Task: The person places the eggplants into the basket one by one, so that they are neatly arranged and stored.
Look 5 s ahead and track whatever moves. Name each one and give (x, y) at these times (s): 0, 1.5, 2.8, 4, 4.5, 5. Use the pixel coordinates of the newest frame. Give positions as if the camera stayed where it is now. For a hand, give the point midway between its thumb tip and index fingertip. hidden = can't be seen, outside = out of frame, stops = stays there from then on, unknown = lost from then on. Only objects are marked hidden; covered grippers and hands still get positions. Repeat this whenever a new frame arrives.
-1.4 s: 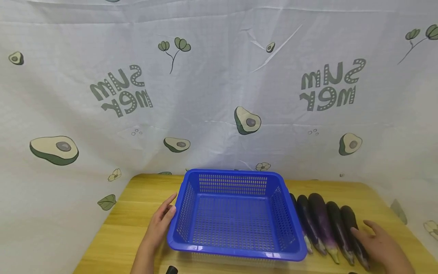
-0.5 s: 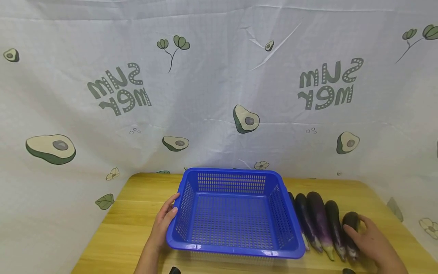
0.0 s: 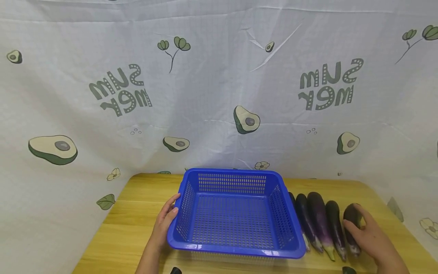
slender dark eggplant: (352, 227) (293, 200) (223, 193) (195, 213) (199, 215) (196, 213)
right hand: (360, 212) (294, 185) (220, 180) (197, 202) (200, 201) (201, 200)

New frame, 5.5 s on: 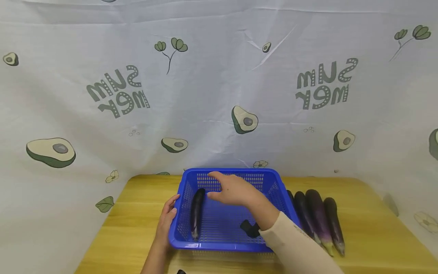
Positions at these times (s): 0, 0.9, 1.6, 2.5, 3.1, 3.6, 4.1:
short dark eggplant: (334, 224) (334, 224) (334, 224) (336, 220) (327, 212) (308, 197) (272, 190)
right hand: (216, 185) (349, 196) (342, 209) (347, 204) (334, 194) (315, 178) (276, 171)

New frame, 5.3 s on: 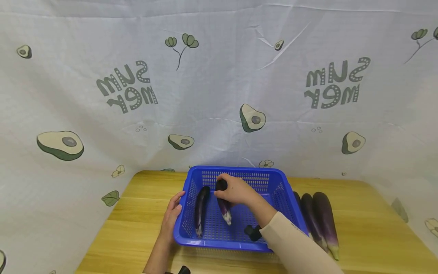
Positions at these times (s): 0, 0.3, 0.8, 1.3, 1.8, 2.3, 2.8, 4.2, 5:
short dark eggplant: (223, 202) (218, 202) (213, 208) stops
right hand: (222, 188) (218, 191) (215, 197) (215, 200) (215, 200) (220, 188) (233, 179) (345, 205) (339, 206)

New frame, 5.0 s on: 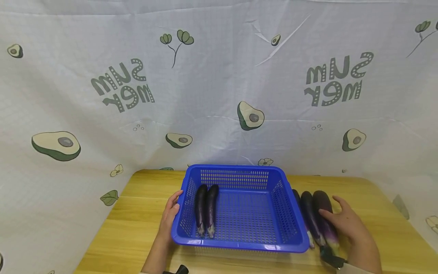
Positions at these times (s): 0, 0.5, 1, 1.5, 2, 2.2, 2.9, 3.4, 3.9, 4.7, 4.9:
large purple eggplant with green stem: (326, 220) (330, 216) (328, 205) (322, 190) (286, 178) (272, 179) (232, 193) (228, 204) (223, 210) stops
right hand: (338, 203) (345, 200) (344, 187) (338, 171) (294, 159) (277, 159) (233, 176) (228, 187) (225, 195) stops

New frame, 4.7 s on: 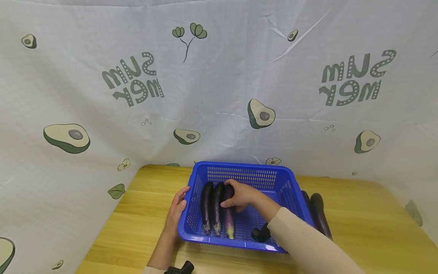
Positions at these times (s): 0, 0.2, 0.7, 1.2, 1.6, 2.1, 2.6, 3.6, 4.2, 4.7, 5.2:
glossy curved dark eggplant: (320, 218) (320, 218) (320, 218) (320, 218) (320, 218) (320, 218) (320, 218) (322, 224) (333, 218) (336, 210) (316, 199)
right hand: (231, 196) (231, 196) (235, 186) (264, 181) (308, 178) (346, 193) (336, 206) (327, 206) (344, 199) (343, 188) (319, 177)

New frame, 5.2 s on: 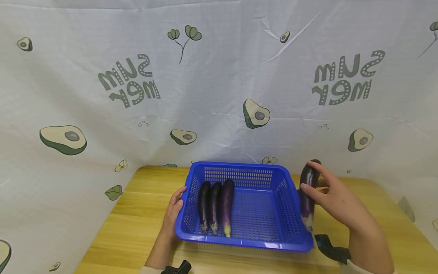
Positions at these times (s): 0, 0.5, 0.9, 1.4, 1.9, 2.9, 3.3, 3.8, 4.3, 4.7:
glossy curved dark eggplant: (307, 195) (266, 192) (247, 195) (243, 202) (239, 206) stops
right hand: (313, 174) (269, 173) (250, 179) (247, 187) (242, 193) (246, 191) (259, 174) (306, 175) (324, 198) (312, 202)

